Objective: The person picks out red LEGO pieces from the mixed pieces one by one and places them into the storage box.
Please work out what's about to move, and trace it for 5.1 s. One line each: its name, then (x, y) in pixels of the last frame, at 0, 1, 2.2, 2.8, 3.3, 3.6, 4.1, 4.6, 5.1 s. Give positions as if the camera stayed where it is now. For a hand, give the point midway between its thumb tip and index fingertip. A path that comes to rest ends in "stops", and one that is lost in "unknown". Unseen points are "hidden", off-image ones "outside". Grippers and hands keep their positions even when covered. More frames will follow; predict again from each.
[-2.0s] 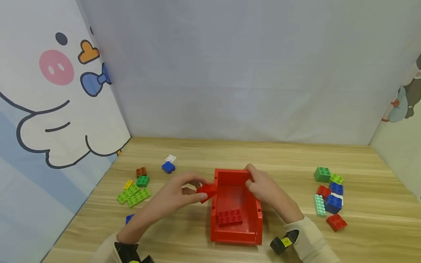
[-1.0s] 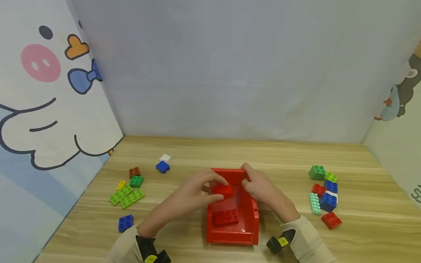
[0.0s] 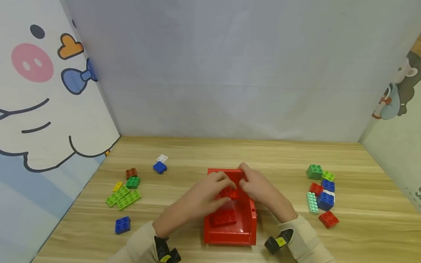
left hand: (229, 191) (232, 197) (229, 197) (231, 196) (229, 190) (228, 185) (224, 175) (216, 168) (213, 167)

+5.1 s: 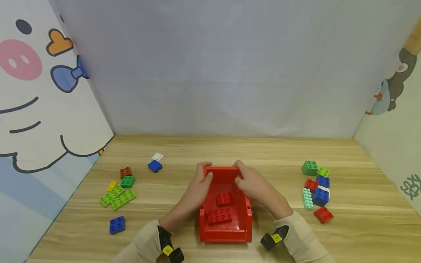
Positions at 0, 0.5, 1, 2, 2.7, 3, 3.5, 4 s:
red square LEGO brick: (311, 185) (311, 185) (311, 185) hidden (309, 184) (307, 183) (307, 180) (302, 174)
right hand: (230, 174) (229, 167) (239, 164) (286, 171) (300, 182) (299, 183) (295, 178) (291, 170)

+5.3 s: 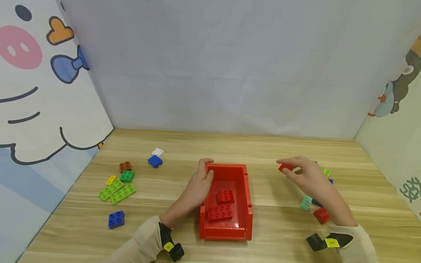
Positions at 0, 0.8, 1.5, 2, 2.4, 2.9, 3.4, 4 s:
red square LEGO brick: (286, 168) (241, 181) hidden hidden hidden (226, 209) stops
right hand: (273, 164) (232, 182) (219, 199) (219, 205) (218, 207) (223, 200) (250, 184) (273, 190)

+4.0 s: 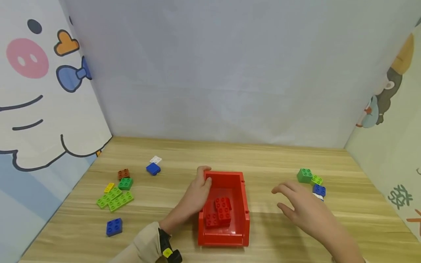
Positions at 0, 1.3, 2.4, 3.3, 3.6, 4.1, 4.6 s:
red square LEGO brick: hidden hidden (315, 217) (314, 216) (309, 213) (300, 207) (295, 203)
right hand: (268, 196) (294, 205) (298, 214) (297, 216) (294, 213) (293, 205) (288, 202)

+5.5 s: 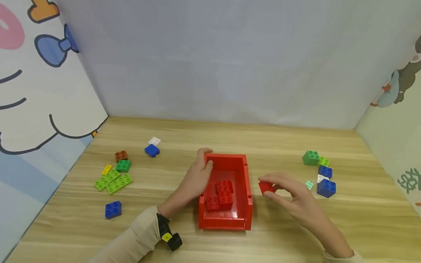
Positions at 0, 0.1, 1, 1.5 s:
red square LEGO brick: (267, 188) (265, 187) (232, 184) (225, 191)
right hand: (258, 184) (256, 184) (223, 183) (213, 190)

